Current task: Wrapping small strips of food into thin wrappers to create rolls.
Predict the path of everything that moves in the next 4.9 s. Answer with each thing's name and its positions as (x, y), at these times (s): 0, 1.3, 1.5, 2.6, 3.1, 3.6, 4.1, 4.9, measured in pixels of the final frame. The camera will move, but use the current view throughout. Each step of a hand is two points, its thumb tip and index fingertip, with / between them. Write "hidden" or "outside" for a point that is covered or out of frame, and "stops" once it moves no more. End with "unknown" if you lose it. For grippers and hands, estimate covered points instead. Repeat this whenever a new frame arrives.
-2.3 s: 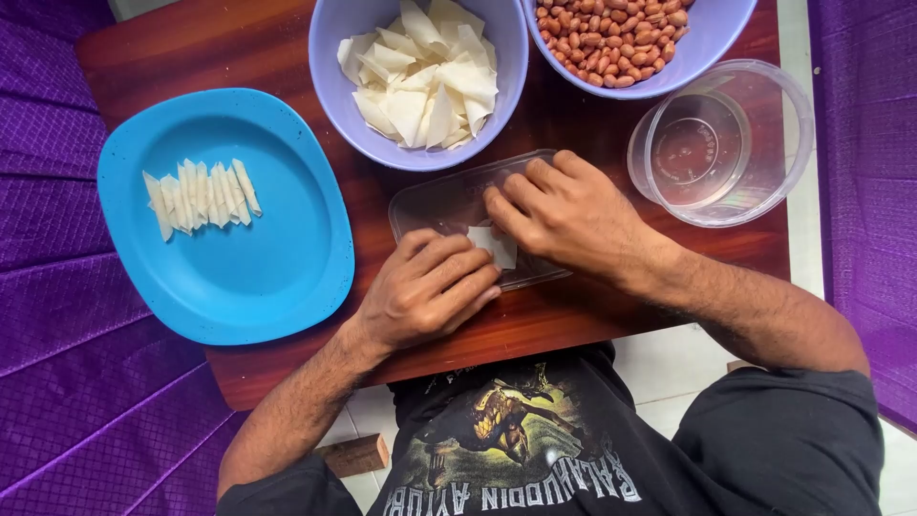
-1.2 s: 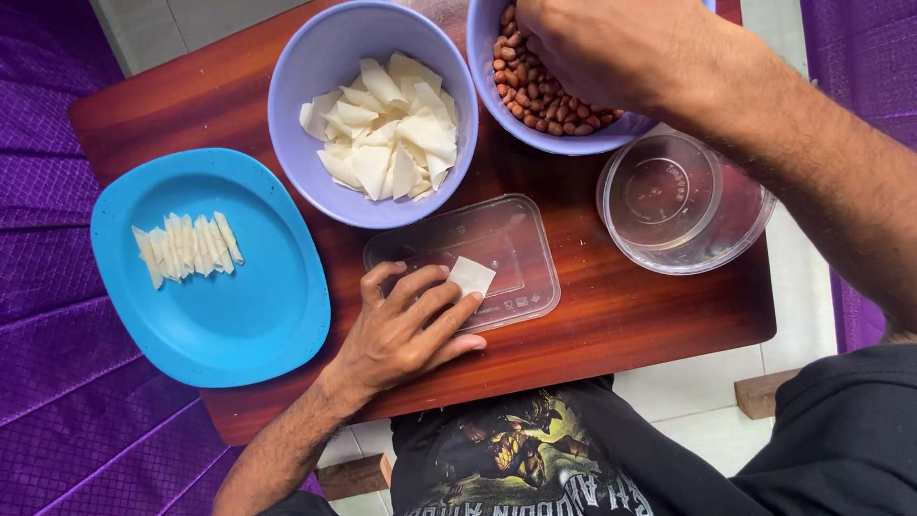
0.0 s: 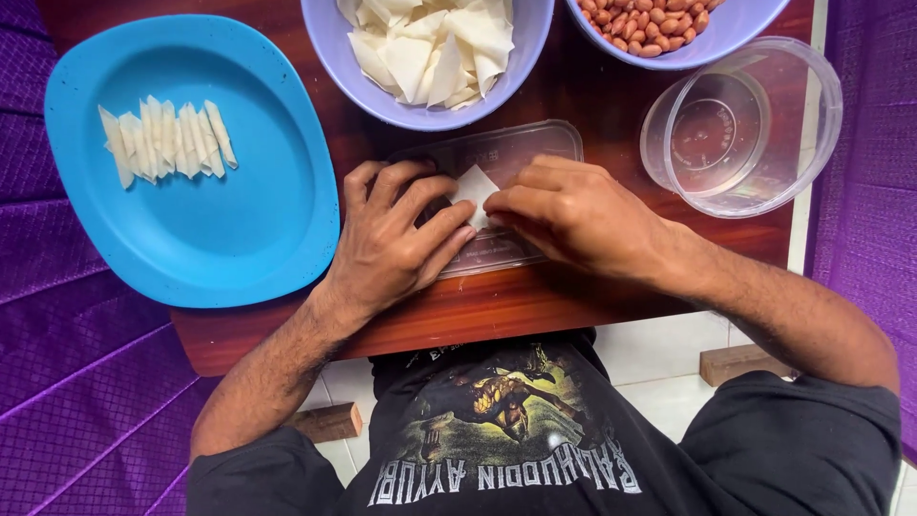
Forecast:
small white pastry wrapper: (476, 195) (466, 187) (467, 186) stops
left hand: (472, 223)/(470, 207) (466, 220)/(468, 222) (466, 219)/(467, 222) (467, 209)/(463, 212) (468, 198)/(455, 208) stops
right hand: (504, 211)/(494, 211) (487, 217)/(484, 213) (484, 220)/(486, 216) (484, 202)/(481, 201) (480, 210)/(481, 196) (490, 209)/(476, 207) (488, 197)/(486, 201) (476, 207)/(482, 200)

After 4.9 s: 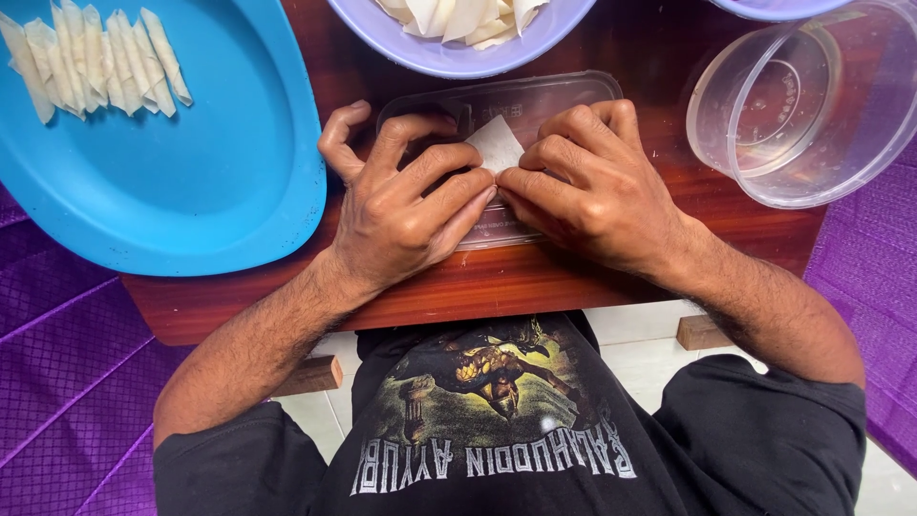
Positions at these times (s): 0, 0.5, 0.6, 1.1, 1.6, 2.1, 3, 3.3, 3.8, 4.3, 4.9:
left hand: (492, 168)/(481, 178) (488, 168)/(477, 183) (488, 168)/(477, 183) (477, 168)/(468, 183) (485, 171)/(471, 180) (482, 168)/(471, 180) (479, 171)/(468, 183) (479, 171)/(471, 183) (465, 182)/(473, 165) (465, 177)/(476, 153) (475, 167)/(464, 175)
right hand: (496, 178)/(505, 171) (495, 178)/(504, 170) (495, 180)/(503, 171) (507, 176)/(500, 179) (503, 179)/(495, 163) (501, 183)/(499, 168) (494, 177)/(504, 175) (509, 183)/(498, 177) (495, 171)/(494, 174) (497, 165)/(489, 169) (482, 177)/(490, 161)

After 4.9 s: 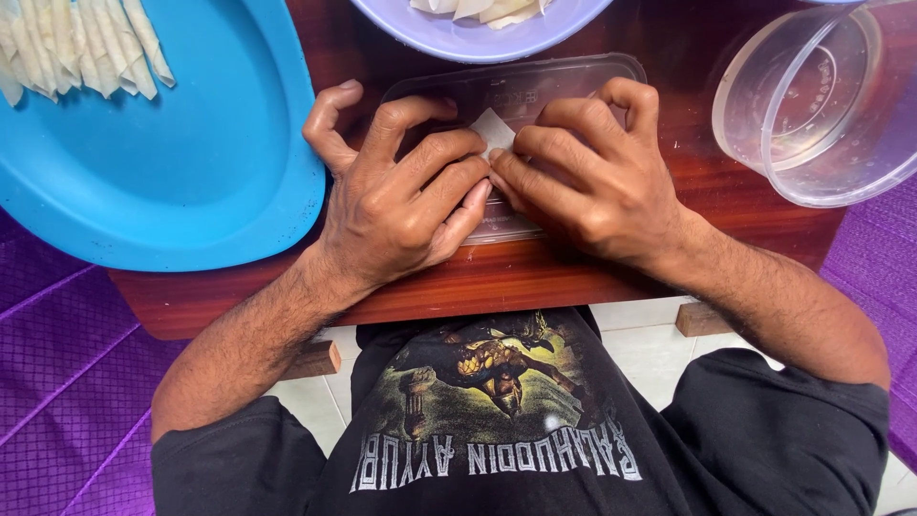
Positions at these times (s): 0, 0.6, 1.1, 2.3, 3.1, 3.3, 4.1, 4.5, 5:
left hand: (484, 159)/(471, 168) (480, 155)/(474, 161) (485, 156)/(475, 159) (487, 146)/(477, 148) (482, 134)/(479, 146) (479, 131)/(478, 136) (491, 148)/(481, 153) (489, 143)/(482, 152) (486, 137)/(483, 146)
right hand: (492, 170)/(500, 152) (493, 165)/(505, 161) (500, 156)/(508, 156) (509, 144)/(511, 141) (513, 140)/(506, 136) (514, 138)/(507, 137) (509, 157)/(515, 156) (513, 154)/(517, 154) (504, 143)/(517, 146)

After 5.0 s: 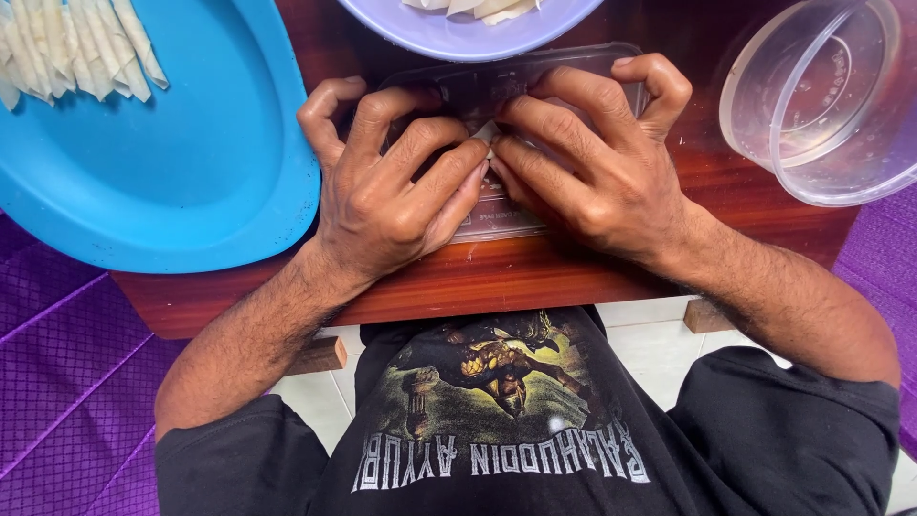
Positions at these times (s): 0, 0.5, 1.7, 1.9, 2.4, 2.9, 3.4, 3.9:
small white pastry wrapper: (489, 135) (488, 133) (486, 146) (500, 161) (497, 215) (472, 232) (477, 257) (482, 247)
left hand: (474, 138)/(471, 147) (477, 135)/(477, 133) (492, 155)/(463, 164) (503, 190)/(492, 191) (508, 254)/(501, 202) (482, 245)/(493, 224) (489, 267)/(497, 252) (490, 261)/(501, 244)
right hand: (493, 144)/(508, 146) (497, 145)/(501, 135) (503, 141)/(512, 134) (524, 174)/(527, 143) (534, 244)/(521, 214) (618, 196)/(679, 155) (685, 216)/(811, 104) (791, 157)/(886, 134)

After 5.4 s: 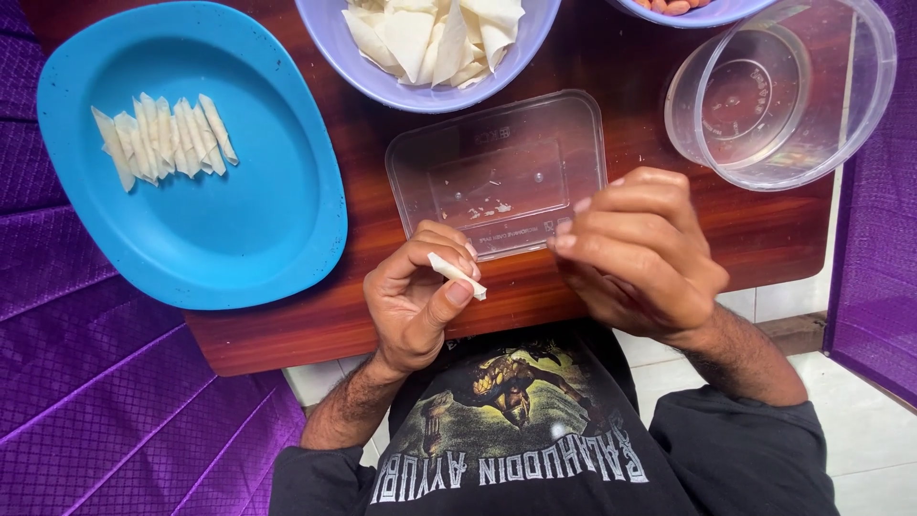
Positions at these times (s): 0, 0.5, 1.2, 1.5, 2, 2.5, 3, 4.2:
small white pastry wrapper: (457, 275) (451, 266) (453, 253) (453, 253) (465, 268) (474, 216) (452, 213) (465, 219)
left hand: (466, 282)/(468, 276) (457, 275)/(466, 270) (470, 265)/(477, 244) (472, 266)/(474, 246) (484, 284)/(466, 283) (487, 229)/(479, 210) (459, 226)/(450, 191) (461, 216)/(459, 198)
right hand: (551, 240)/(564, 240) (527, 210)/(523, 205) (475, 254)/(455, 181) (476, 253)/(461, 183) (493, 194)/(525, 187) (499, 159)/(503, 159) (507, 187)/(482, 177) (514, 183)/(513, 182)

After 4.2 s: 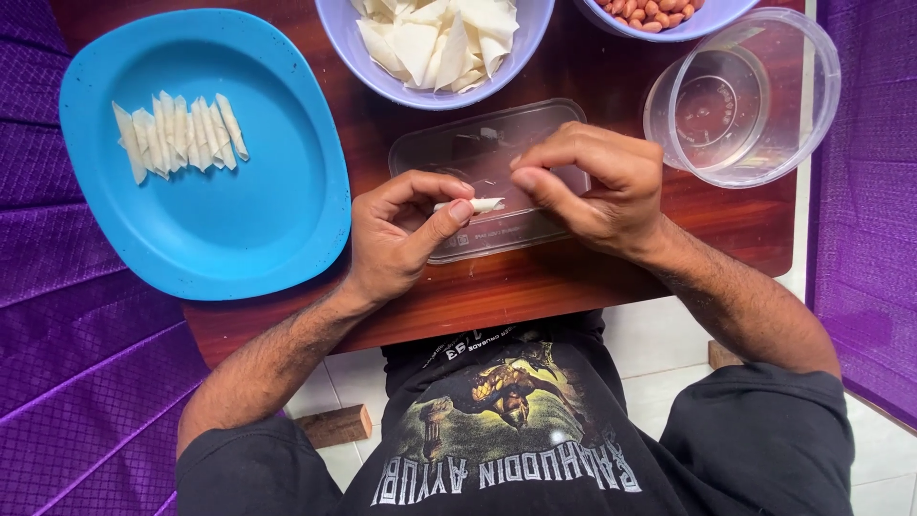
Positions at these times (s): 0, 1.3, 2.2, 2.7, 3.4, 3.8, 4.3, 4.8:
small white pastry wrapper: (471, 206) (476, 202) (463, 204) (477, 192) (476, 198) (475, 196) (478, 198) (498, 189)
left hand: (467, 203)/(465, 187) (468, 205)/(466, 189) (483, 221)/(474, 189) (477, 211)/(446, 157) (476, 212)/(463, 191) (472, 208)/(462, 195) (474, 205)/(466, 191) (471, 204)/(454, 169)
right hand: (518, 170)/(517, 170) (496, 191)/(496, 193) (488, 204)/(479, 204) (495, 191)/(495, 189) (490, 196)/(490, 194) (490, 195)/(493, 195) (490, 194)/(494, 197) (500, 190)/(496, 179)

